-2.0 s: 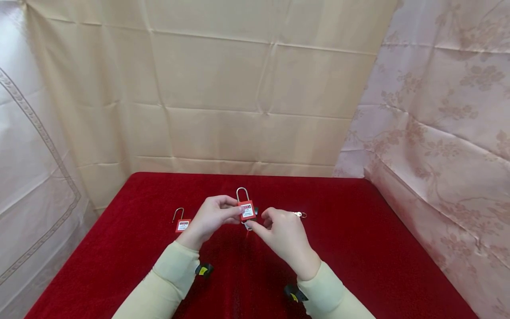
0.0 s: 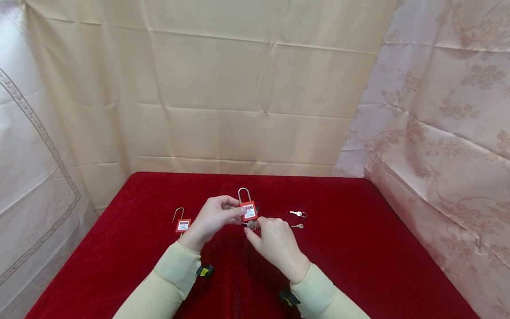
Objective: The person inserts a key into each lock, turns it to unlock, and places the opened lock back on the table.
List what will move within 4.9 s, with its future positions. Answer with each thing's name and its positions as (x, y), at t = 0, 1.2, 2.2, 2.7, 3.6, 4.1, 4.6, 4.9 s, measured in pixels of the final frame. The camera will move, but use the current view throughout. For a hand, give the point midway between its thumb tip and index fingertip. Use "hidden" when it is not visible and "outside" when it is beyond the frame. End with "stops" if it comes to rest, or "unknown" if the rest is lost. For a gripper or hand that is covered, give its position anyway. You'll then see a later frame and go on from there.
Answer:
red padlock with white label: (249, 209) (248, 209) (250, 211) (256, 217) (266, 227) stops
key with red ring: (251, 225) (250, 225) (251, 229) (258, 236) (265, 247) stops
left hand: (245, 209) (245, 208) (247, 209) (253, 215) (263, 225) stops
right hand: (252, 230) (250, 233) (270, 204) (277, 198) (271, 209) stops

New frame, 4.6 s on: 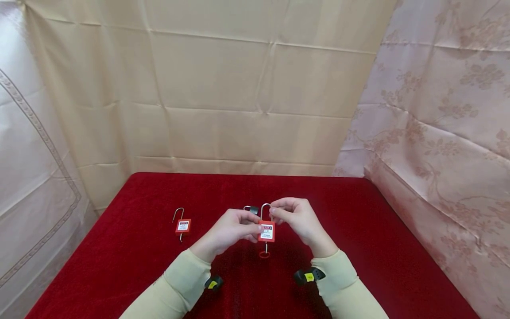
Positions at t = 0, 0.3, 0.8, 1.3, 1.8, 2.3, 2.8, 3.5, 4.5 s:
red padlock with white label: (267, 229) (268, 231) (270, 233) (270, 233) (270, 234) (270, 236) (271, 238) (271, 240) (263, 229)
key with red ring: (266, 249) (267, 250) (269, 254) (268, 253) (268, 254) (270, 257) (270, 258) (269, 260) (262, 248)
left hand: (264, 226) (265, 227) (268, 231) (267, 231) (267, 232) (268, 233) (268, 236) (269, 238) (261, 226)

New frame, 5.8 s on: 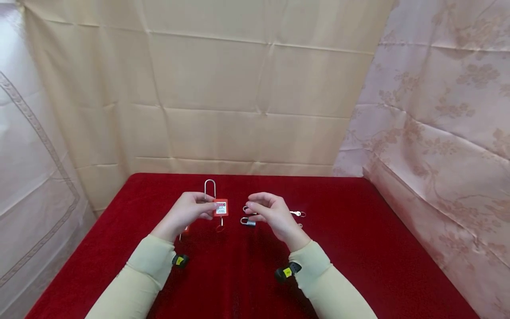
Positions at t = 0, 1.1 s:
red padlock with white label: (221, 206) (212, 221)
key with red ring: (222, 223) (213, 235)
left hand: (217, 204) (212, 220)
right hand: (249, 203) (228, 216)

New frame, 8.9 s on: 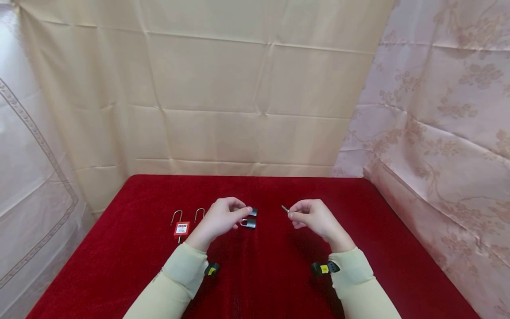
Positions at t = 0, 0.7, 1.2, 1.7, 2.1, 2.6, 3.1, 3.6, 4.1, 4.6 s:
left hand: (250, 211) (247, 206) (243, 203) (247, 210) (248, 218) (250, 223) (249, 225) stops

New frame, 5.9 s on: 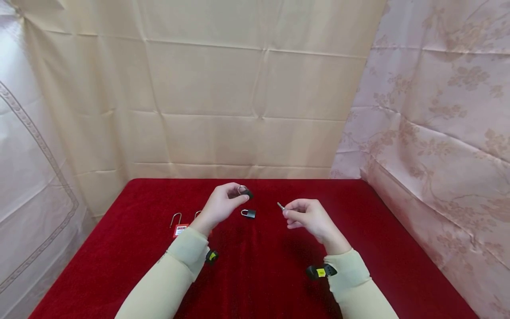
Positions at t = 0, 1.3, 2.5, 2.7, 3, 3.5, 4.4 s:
small black padlock: (247, 192) (246, 205) (248, 205) (249, 204) (250, 206) stops
small silver key: (281, 206) (267, 215) (257, 222) stops
left hand: (248, 197) (247, 205) (248, 207) (248, 207) (249, 208) stops
right hand: (285, 213) (271, 222) (261, 229) (261, 230) (260, 228) stops

